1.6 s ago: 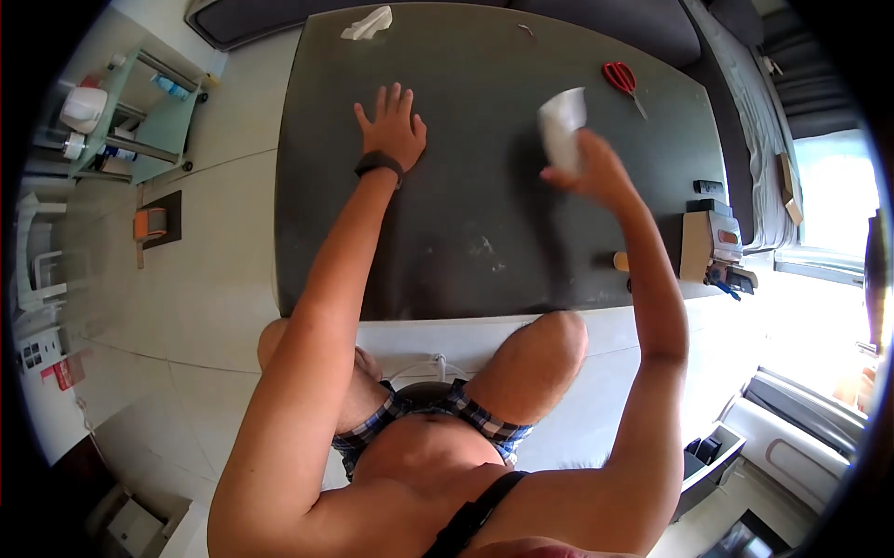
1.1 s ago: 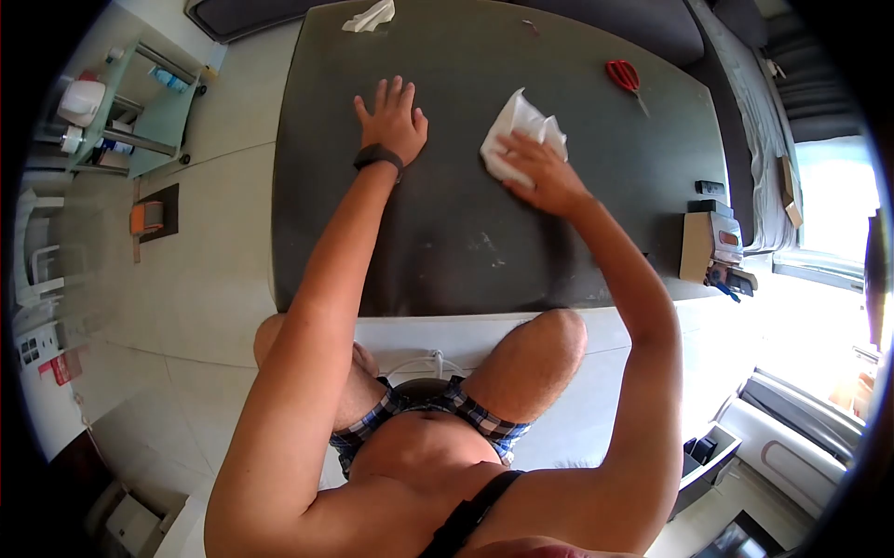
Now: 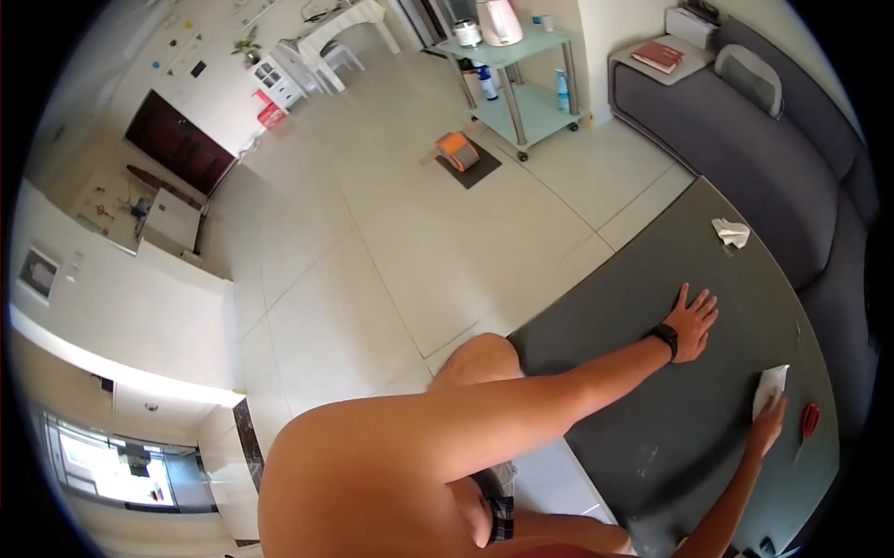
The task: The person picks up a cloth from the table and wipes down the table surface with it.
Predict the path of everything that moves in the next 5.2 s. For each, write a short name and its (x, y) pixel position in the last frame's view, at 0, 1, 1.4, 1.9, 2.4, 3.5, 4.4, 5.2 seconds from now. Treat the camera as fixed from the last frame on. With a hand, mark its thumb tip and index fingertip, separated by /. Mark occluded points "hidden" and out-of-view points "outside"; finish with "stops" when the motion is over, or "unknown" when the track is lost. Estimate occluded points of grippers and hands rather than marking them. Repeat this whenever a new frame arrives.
white wiping cloth: (770, 389) (757, 375) (752, 388) (682, 418) (786, 403) (739, 376) (765, 398) (776, 463)
right hand: (769, 398)/(777, 386) (739, 405)/(742, 386) (721, 394)/(730, 379) (658, 429)/(659, 411) (773, 404)/(780, 390) (716, 399)/(726, 379) (743, 417)/(753, 400) (761, 459)/(771, 454)

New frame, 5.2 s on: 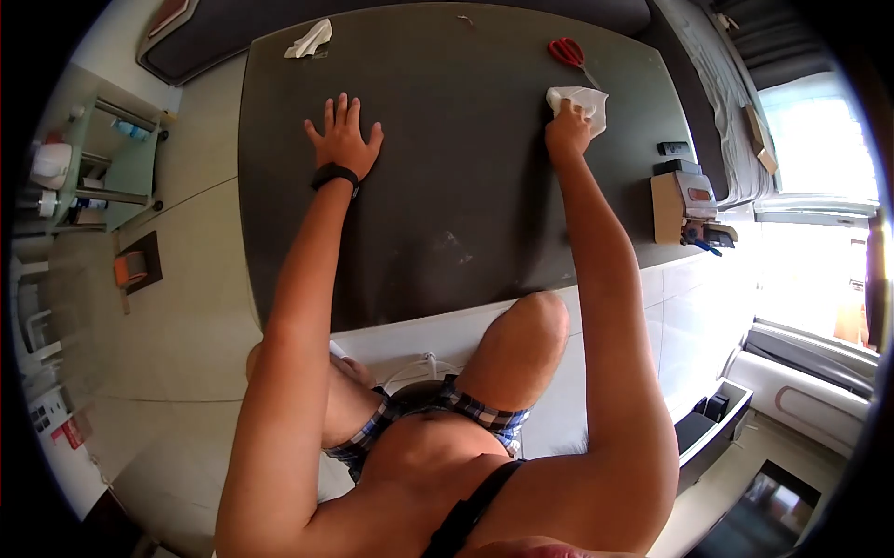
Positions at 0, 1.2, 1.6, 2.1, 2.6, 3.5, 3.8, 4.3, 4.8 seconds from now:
white wiping cloth: (578, 107) (516, 132) (460, 224) (474, 167) (509, 127) (527, 96) (434, 227) (546, 92) (503, 154)
right hand: (559, 120)/(564, 108) (541, 150)/(544, 132) (458, 273)/(450, 247) (488, 209)/(469, 178) (486, 145)/(499, 121) (507, 111)/(520, 89) (448, 252)/(428, 222) (521, 96)/(542, 81) (483, 175)/(492, 148)

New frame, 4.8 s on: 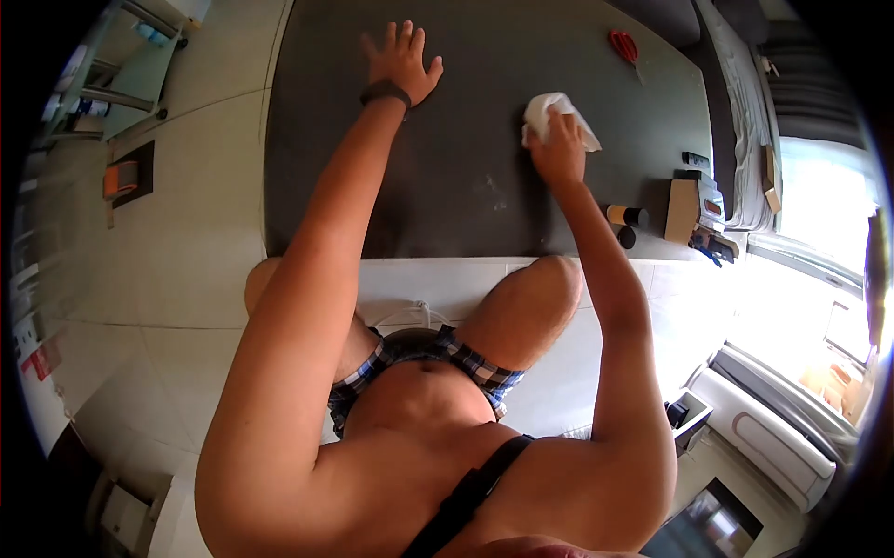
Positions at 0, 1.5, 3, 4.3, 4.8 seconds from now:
white wiping cloth: (556, 119) (440, 157) (574, 71) (484, 43) (509, 148)
right hand: (532, 133)/(546, 110) (462, 201)/(434, 180) (550, 68)/(571, 62) (462, 62)/(474, 36) (499, 178)/(503, 145)

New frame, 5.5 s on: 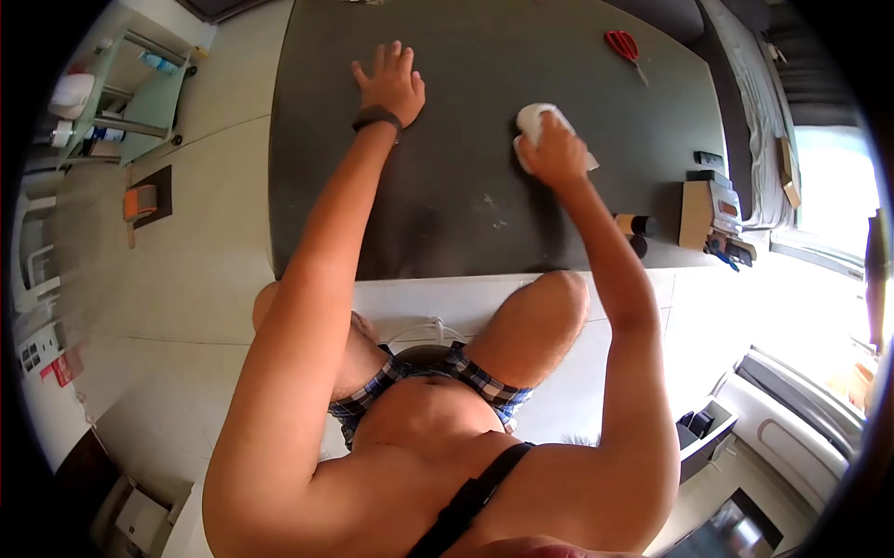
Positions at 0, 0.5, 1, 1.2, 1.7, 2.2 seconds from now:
white wiping cloth: (548, 130) (552, 108) (457, 87) (431, 195) (552, 42) (435, 198)
right hand: (523, 137)/(546, 118) (540, 120)/(559, 105) (466, 127)/(447, 103) (464, 227)/(430, 220) (537, 64)/(533, 43) (472, 229)/(443, 227)

